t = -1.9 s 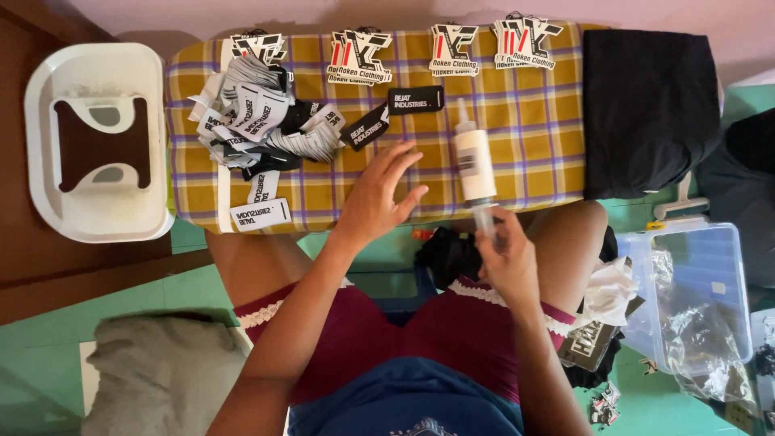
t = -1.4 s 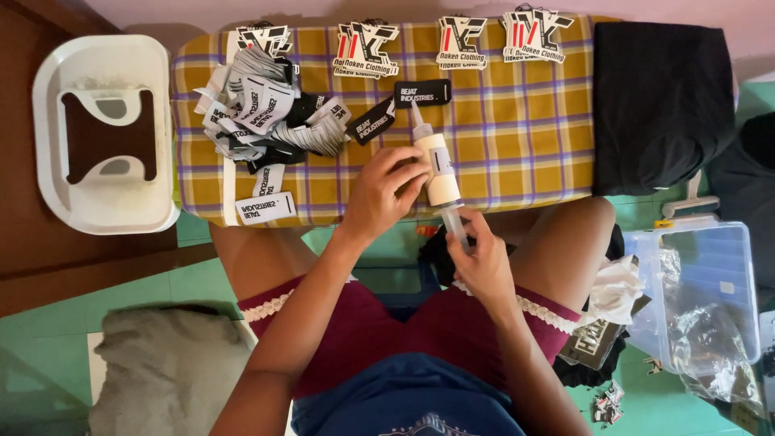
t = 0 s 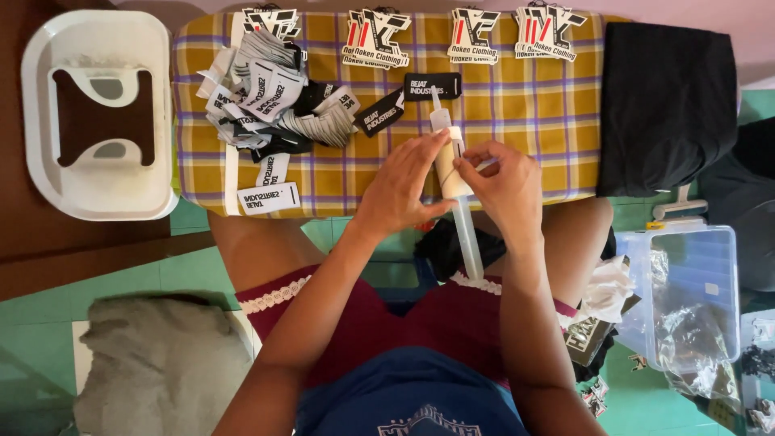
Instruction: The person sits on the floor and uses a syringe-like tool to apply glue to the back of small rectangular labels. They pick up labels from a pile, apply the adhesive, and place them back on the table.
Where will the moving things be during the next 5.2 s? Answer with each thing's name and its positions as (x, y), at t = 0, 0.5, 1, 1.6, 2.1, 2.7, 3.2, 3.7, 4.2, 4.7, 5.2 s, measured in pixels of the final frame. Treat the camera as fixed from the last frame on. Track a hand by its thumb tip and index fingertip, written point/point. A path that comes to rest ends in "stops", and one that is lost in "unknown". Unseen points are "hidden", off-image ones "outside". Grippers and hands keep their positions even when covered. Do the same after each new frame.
lint roller with translucent handle (syringe-like tool): (452, 167) (452, 167) (452, 166) (455, 165) (467, 162) (469, 161) (465, 180) (460, 169) (432, 203) (526, 187) (522, 167)
black Bejat Industries label: (460, 150) (461, 151) (475, 149) (486, 149) (486, 149) (486, 149) (486, 149) (486, 149) (456, 153) (473, 142) (481, 160)
left hand: (461, 205)/(448, 134) (458, 205)/(451, 141) (457, 205)/(455, 154) (458, 210)/(457, 151) (453, 202)/(458, 154) (454, 200)/(458, 153) (498, 157)/(488, 152) (474, 154)/(485, 161) (469, 135)/(468, 135) (476, 136)/(484, 120) (475, 205)/(467, 178)
right hand: (455, 164)/(465, 161) (469, 157)/(468, 158) (494, 153)/(488, 162) (447, 242)/(484, 212) (482, 216)/(486, 201) (477, 217)/(484, 208) (476, 225)/(481, 215) (479, 226)/(481, 214) (494, 238)/(494, 228) (525, 234)/(539, 226) (519, 221)/(531, 207)

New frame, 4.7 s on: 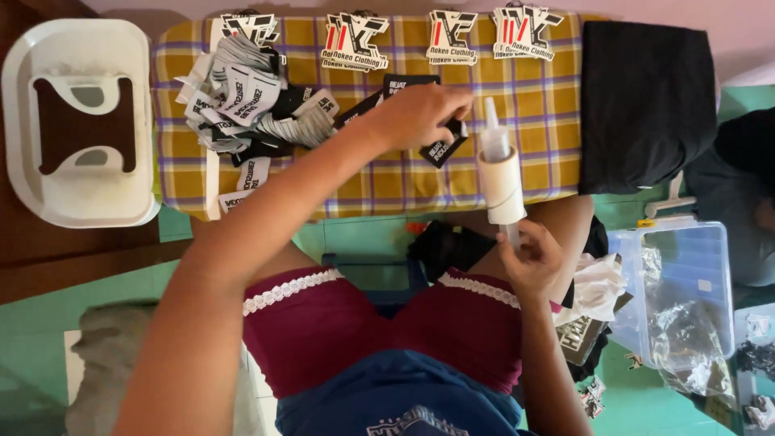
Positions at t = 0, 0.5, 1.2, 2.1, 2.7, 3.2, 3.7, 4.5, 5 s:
lint roller with translucent handle (syringe-like tool): (501, 187) (496, 167) (470, 162) (460, 174) (497, 166) (449, 194) (488, 184) (460, 188) (532, 174)
black Bejat Industries label: (443, 144) (452, 162) (434, 173) (428, 175) (442, 169) (462, 163) (442, 170) (430, 175) (448, 170)
left hand: (450, 138)/(456, 122) (451, 207)/(443, 179) (429, 212)/(421, 192) (429, 205)/(426, 190) stops
right hand: (502, 234)/(515, 226) (495, 221)/(506, 207) (475, 219)/(479, 209) (465, 234)/(474, 218) (493, 223)/(502, 211) (459, 253)/(468, 232) (496, 241)/(498, 224) (470, 244)/(474, 225) (520, 234)/(530, 216)

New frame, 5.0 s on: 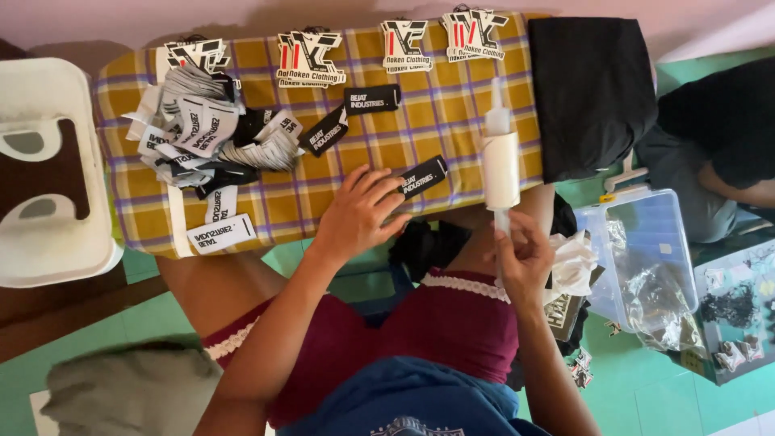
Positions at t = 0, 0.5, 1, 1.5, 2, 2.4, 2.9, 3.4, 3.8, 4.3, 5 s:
lint roller with translucent handle (syringe-like tool): (501, 172) (505, 160) (501, 159) (490, 161) (492, 159) (491, 162) (481, 161) (417, 181) (423, 164) (433, 157) (439, 154)
black Bejat Industries label: (421, 178) (424, 178) (409, 165) (388, 98) (391, 98) (406, 105) (422, 167) (395, 188) (400, 187) (407, 176) (409, 175)
black Bejat Industries label: (372, 99) (372, 99) (372, 99) (372, 99) (385, 98) (399, 105) (416, 166) (393, 187) (400, 186) (403, 181) (407, 178)
left hand: (408, 213)/(400, 201) (423, 197)/(418, 174) (401, 176)/(400, 169) (380, 104)/(379, 104) (386, 105)/(393, 79) (402, 114)/(401, 110) (417, 179)/(412, 160) (410, 216)/(406, 206) (406, 212)/(403, 207) (403, 208)/(411, 194) (403, 208)/(408, 197)
right hand: (498, 230)/(504, 212) (496, 214)/(506, 201) (496, 214)/(502, 202) (488, 214)/(493, 205) (489, 213)/(495, 203) (488, 215)/(495, 206) (486, 214)/(490, 201) (450, 233)/(449, 217) (454, 215)/(451, 198) (461, 207)/(457, 193) (463, 208)/(458, 193)

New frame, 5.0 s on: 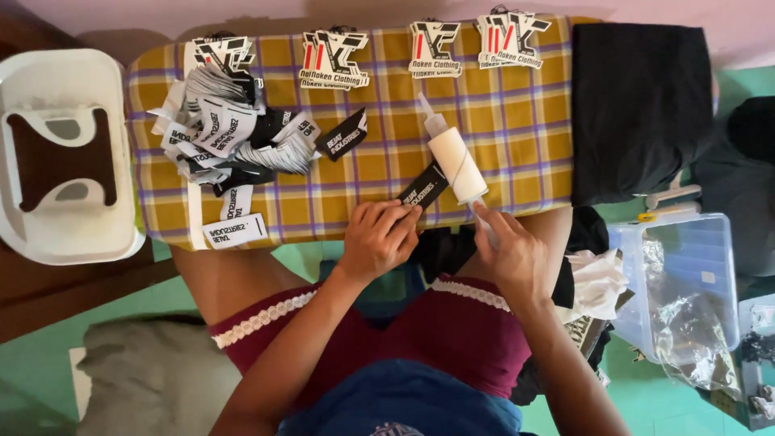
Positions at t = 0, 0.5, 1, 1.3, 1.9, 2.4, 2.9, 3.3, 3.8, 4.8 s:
lint roller with translucent handle (syringe-like tool): (458, 167) (467, 162) (524, 151) (429, 194) (462, 187) (482, 184) (468, 171) (447, 175) (484, 172) (457, 176)
black Bejat Industries label: (423, 189) (421, 191) (418, 191) (434, 178) (408, 179) (418, 176) (420, 183) (414, 193) (417, 193) (423, 189)
black Bejat Industries label: (423, 189) (410, 201) (395, 201) (409, 187) (381, 155) (391, 154) (395, 183) (387, 212) (393, 218) (400, 215)
left hand: (414, 222)/(420, 211) (407, 224)/(416, 214) (405, 228)/(412, 212) (409, 229)/(412, 213) (408, 218)/(412, 195) (412, 219)/(413, 197) (408, 229)/(415, 208) stops
right hand: (478, 225)/(474, 210) (485, 220)/(488, 198) (509, 215)/(523, 194) (456, 247)/(452, 226) unknown

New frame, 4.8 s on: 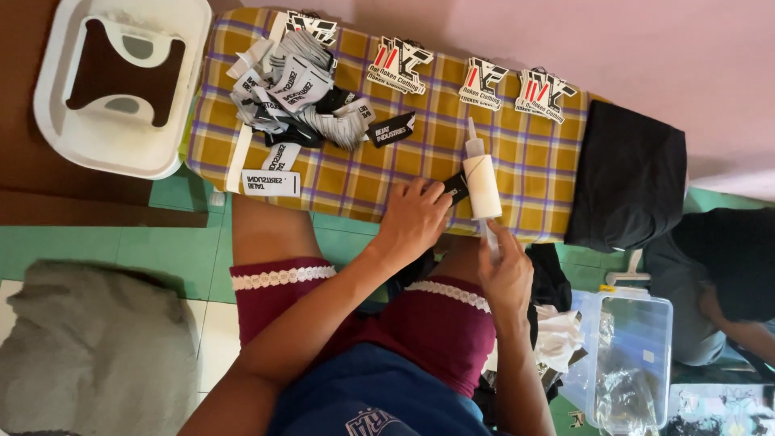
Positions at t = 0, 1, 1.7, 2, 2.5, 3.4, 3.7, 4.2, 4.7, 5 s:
lint roller with translucent handle (syringe-like tool): (482, 188) (479, 169) (489, 168) (490, 167) (534, 173) (490, 171) (499, 176) (484, 177) (481, 183) (469, 182)
left hand: (450, 213)/(445, 203) (444, 220)/(449, 199) (443, 213)/(447, 204) (439, 216)/(461, 192) (433, 224)/(460, 195) (430, 218)/(462, 193) (430, 214)/(451, 191) (428, 217)/(446, 197) (428, 213)/(447, 196) (434, 213)/(447, 195)
right hand: (484, 240)/(486, 221) (472, 229)/(480, 208) (483, 226)/(489, 202) (491, 223)/(497, 201) (509, 231)/(527, 209) (488, 232)/(495, 205) (493, 237)/(504, 213) (479, 236)/(488, 211) (473, 243)/(485, 220) (473, 241)/(477, 217)

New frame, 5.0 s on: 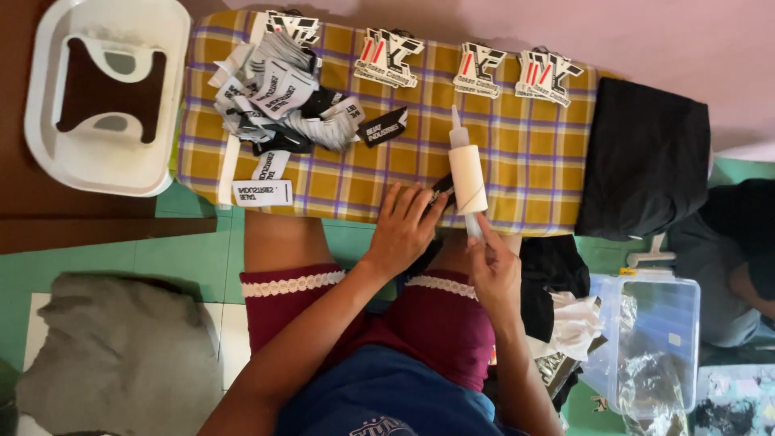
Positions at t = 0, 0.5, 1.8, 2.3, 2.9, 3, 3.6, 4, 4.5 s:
lint roller with translucent handle (syringe-like tool): (467, 180) (499, 175) (486, 176) (525, 170) (488, 171) (499, 177) (531, 186) stops
black Bejat Industries label: (443, 188) (455, 184) (450, 188) (452, 186) (454, 186) (457, 185) (470, 186) (467, 160) (466, 156)
black Bejat Industries label: (443, 188) (455, 184) (450, 188) (452, 186) (454, 186) (457, 185) (470, 186) (467, 160) (461, 168)
left hand: (431, 215)/(444, 196) (434, 219)/(454, 199) (433, 219)/(454, 200) (431, 220)/(454, 201) (438, 224)/(455, 200) (442, 228)/(457, 199) (454, 203)/(461, 183) (453, 176)/(457, 167) (453, 164)/(462, 156)
right hand: (475, 242)/(477, 217) (498, 236)/(506, 206) (487, 234)/(488, 210) (513, 233)/(521, 209) (486, 231)/(493, 206) (493, 236)/(506, 218) (507, 235)/(557, 222) (509, 233)/(561, 220) (503, 235)/(551, 221)

